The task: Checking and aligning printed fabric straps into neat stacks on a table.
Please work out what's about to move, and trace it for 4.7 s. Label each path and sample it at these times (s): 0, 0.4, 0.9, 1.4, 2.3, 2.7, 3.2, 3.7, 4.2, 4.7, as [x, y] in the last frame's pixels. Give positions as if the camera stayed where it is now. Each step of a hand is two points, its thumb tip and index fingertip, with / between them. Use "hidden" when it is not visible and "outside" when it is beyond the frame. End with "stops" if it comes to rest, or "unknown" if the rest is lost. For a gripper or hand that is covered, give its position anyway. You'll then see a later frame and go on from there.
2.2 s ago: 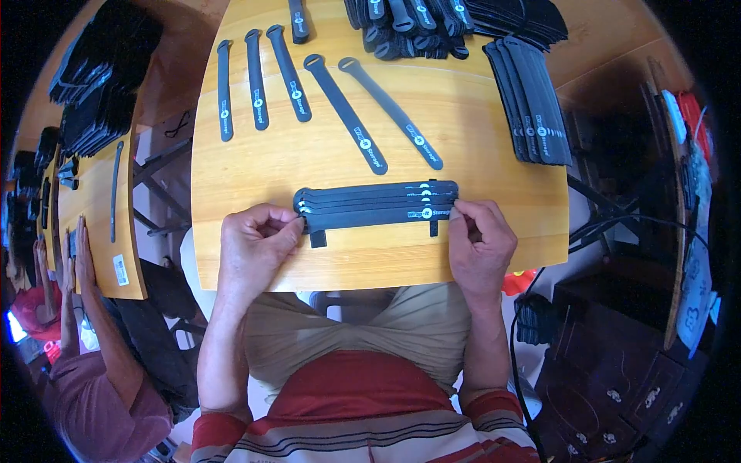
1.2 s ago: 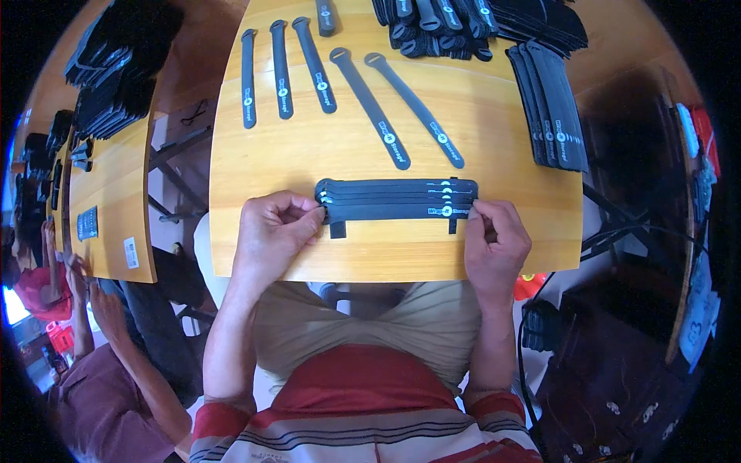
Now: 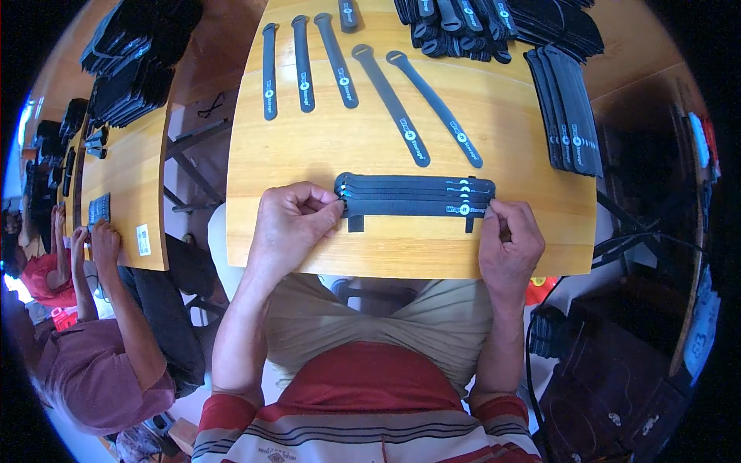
black printed fabric strap: [417, 208] [419, 220] [425, 285] [415, 270] [403, 298] stops
black printed fabric strap: [439, 106] [439, 106] [439, 106] [439, 106] [464, 104] [473, 131] [450, 176] [487, 230] [443, 278] [395, 289]
black printed fabric strap: [393, 104] [393, 104] [393, 104] [393, 104] [393, 104] [393, 104] [326, 124] [271, 147] [275, 167] [275, 167]
left hand: [339, 205]/[338, 206] [336, 205]/[333, 205] [369, 225]/[358, 198] [357, 247]/[345, 195] [364, 248]/[348, 195] [373, 192]/[352, 152] [330, 67]/[360, 79] [294, 152]/[270, 158] [355, 246]/[358, 208] [327, 279]/[337, 284]
right hand: [493, 213]/[493, 205] [488, 211]/[490, 201] [455, 225]/[463, 199] [447, 228]/[462, 193] [492, 158]/[495, 156] [501, 199]/[502, 195] [520, 237]/[522, 227] [552, 262]/[555, 248] [520, 289]/[526, 278] [476, 297]/[479, 287]

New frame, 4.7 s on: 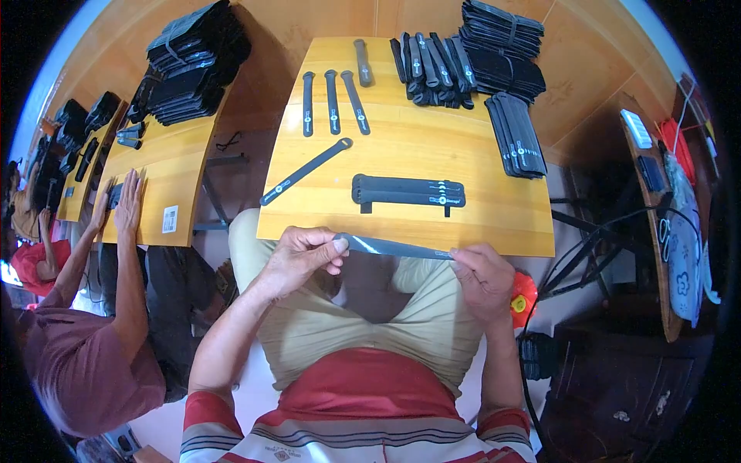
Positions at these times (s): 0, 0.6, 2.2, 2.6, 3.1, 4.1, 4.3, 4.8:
black printed fabric strap: [396, 248] [409, 218] [408, 203] stops
left hand: [343, 244]/[348, 254] [352, 213]/[352, 219] [349, 210]/[347, 211] stops
right hand: [458, 261]/[459, 249] [463, 229]/[465, 218] [465, 210]/[466, 204] stops

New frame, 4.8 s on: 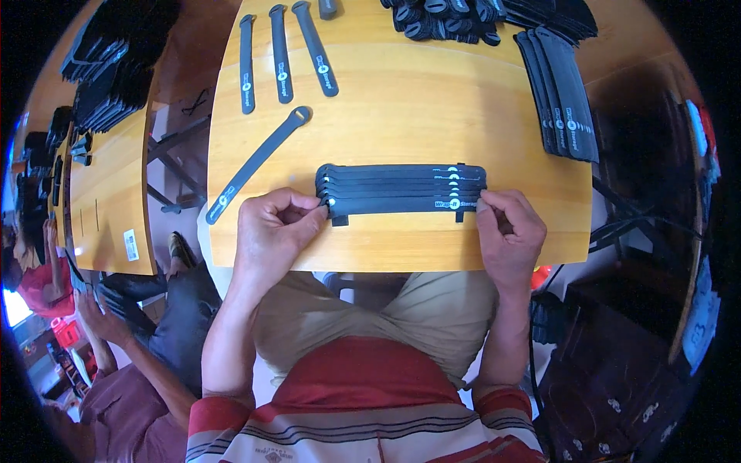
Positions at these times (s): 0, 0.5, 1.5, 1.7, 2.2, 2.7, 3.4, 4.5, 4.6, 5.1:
black printed fabric strap: [257, 161] [257, 161] [257, 161] [257, 161] [257, 161] [257, 161] [248, 270] [381, 270] [397, 247] [407, 208]
left hand: [320, 211]/[317, 210] [323, 211]/[320, 209] [321, 207]/[317, 205] [322, 207]/[317, 199] [352, 238]/[344, 189] [270, 217]/[245, 187] [263, 307]/[256, 313] [304, 271]/[312, 259] [315, 249]/[319, 242] [325, 204]/[329, 200]
right hand: [483, 204]/[485, 197] [484, 205]/[484, 198] [476, 204]/[478, 196] [481, 205]/[482, 195] [404, 232]/[419, 192] [438, 221]/[455, 189] [294, 315]/[289, 292] [448, 269]/[447, 250] [463, 245]/[466, 229] [485, 210]/[484, 195]

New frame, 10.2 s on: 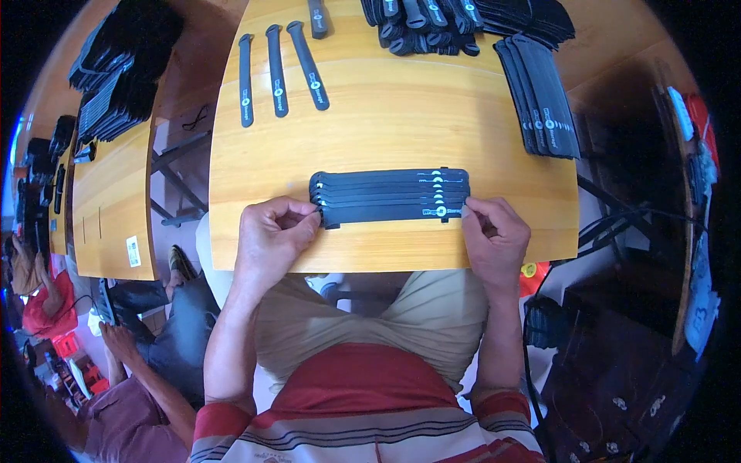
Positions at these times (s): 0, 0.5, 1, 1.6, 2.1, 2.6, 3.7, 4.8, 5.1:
black printed fabric strap: [308, 65] [308, 65] [308, 65] [308, 65] [308, 65] [309, 61] [326, 74] [311, 216] [352, 287]
black printed fabric strap: [277, 71] [277, 71] [277, 71] [277, 71] [277, 71] [277, 71] [281, 89] [280, 115] [280, 115]
left hand: [316, 217]/[315, 215] [315, 215]/[314, 215] [312, 215]/[306, 211] [384, 256]/[371, 205] [334, 266]/[324, 218] [341, 262]/[325, 216] [319, 146]/[299, 117] [241, 238]/[277, 198] [280, 261]/[291, 243]
right hand: [468, 210]/[468, 204] [468, 211]/[468, 203] [468, 209]/[467, 203] [411, 223]/[425, 189] [401, 235]/[414, 196] [324, 110]/[339, 100] [363, 101]/[374, 95] [440, 254]/[434, 244] [434, 293]/[430, 282]

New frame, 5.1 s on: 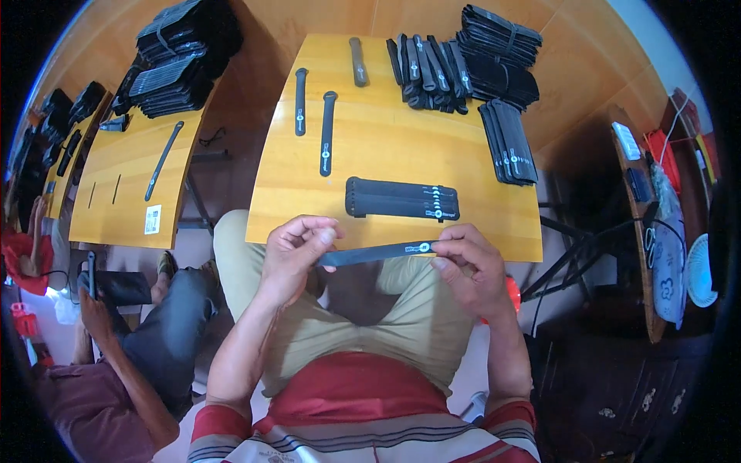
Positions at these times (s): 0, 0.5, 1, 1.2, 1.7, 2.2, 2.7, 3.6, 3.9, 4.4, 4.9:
black printed fabric strap: [380, 251] [403, 255] [407, 226] [410, 220] [408, 211] stops
left hand: [322, 229]/[330, 220] [348, 264]/[342, 255] [349, 232]/[344, 230] [351, 223]/[344, 227] [344, 214]/[342, 215] stops
right hand: [439, 261]/[436, 251] [448, 257]/[451, 248] [461, 237]/[458, 230] [461, 231]/[461, 225] [461, 223]/[460, 217] stops

